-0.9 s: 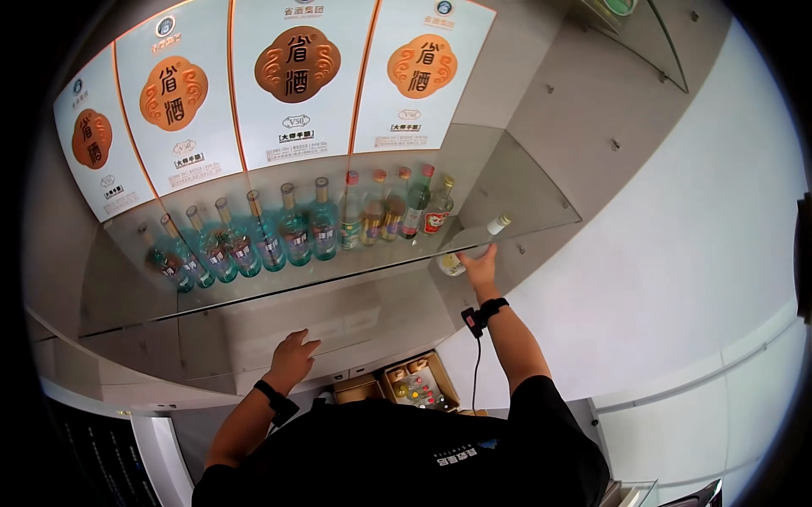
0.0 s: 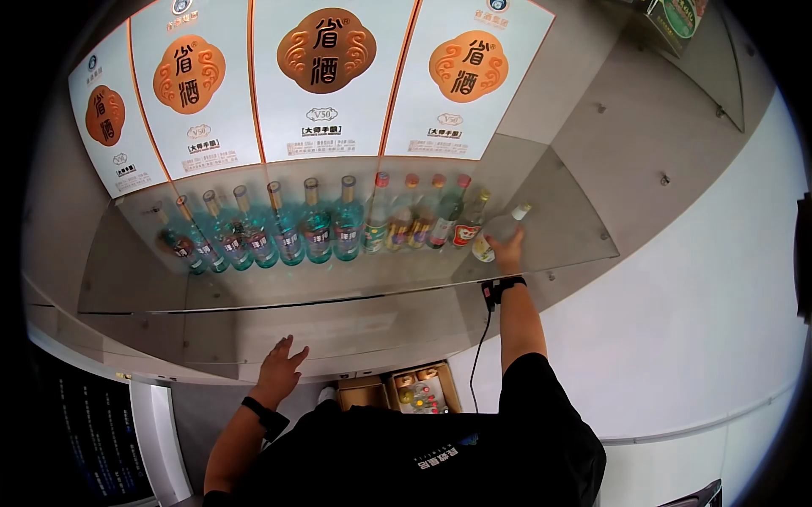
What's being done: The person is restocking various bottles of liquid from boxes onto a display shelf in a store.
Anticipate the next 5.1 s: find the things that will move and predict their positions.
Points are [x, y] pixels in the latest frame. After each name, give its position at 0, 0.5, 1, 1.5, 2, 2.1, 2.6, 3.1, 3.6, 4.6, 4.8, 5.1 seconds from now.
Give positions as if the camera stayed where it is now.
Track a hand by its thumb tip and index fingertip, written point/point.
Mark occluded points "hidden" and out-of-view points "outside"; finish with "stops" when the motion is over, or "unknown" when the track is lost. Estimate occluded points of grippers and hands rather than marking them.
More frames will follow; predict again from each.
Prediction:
clear bottle with white and yellow label: [499, 234] [497, 233] [498, 231] [497, 228] [495, 222] [494, 222] [489, 219] [489, 219] [489, 219] hidden hidden hidden
empty cardboard box: [363, 394] [363, 394] [363, 394] [363, 394] [363, 394] [363, 394] [363, 394] [363, 394] [363, 394] [372, 415] [378, 423] [383, 438]
left hand: [297, 371]/[308, 347] [299, 373]/[307, 347] [298, 372]/[307, 347] [299, 373]/[308, 346] [300, 375]/[311, 347] [301, 375]/[311, 347] [309, 372]/[314, 346] [318, 372]/[316, 346] [355, 365]/[372, 354] [346, 421]/[350, 422] [309, 408]/[313, 409] [361, 435]/[364, 435]
right hand: [487, 233]/[517, 220] [486, 230]/[512, 217] [486, 231]/[509, 215] [491, 235]/[517, 217] [492, 231]/[517, 217] [491, 236]/[517, 225] [488, 377]/[494, 359] [481, 461]/[480, 452] [413, 465]/[413, 462] [374, 439]/[376, 444] [377, 448]/[378, 451] [382, 464]/[382, 465]

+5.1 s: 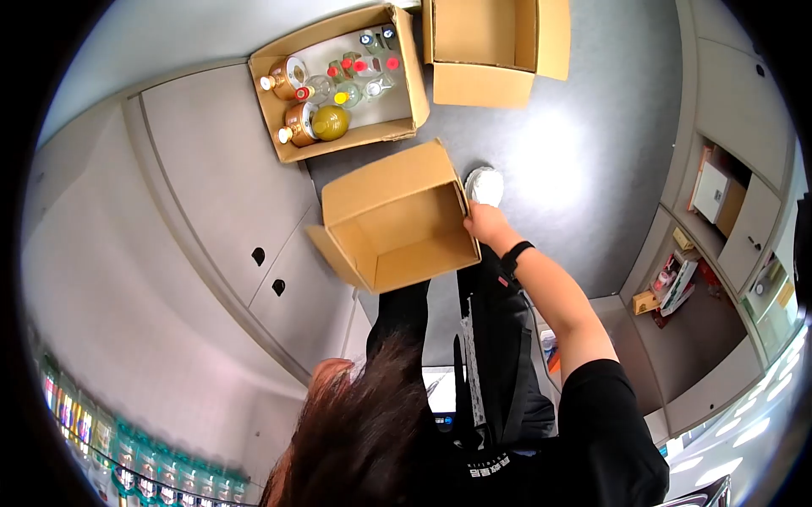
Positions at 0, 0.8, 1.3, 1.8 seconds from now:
empty cardboard box: [398, 224] [524, 59] outside outside
left hand: [343, 382]/[345, 371] [364, 396]/[368, 386] [375, 402]/[377, 391] [365, 410]/[365, 399]
right hand: [468, 218]/[471, 213] [564, 137]/[556, 139] [512, 56]/[501, 59] [505, 124]/[493, 121]

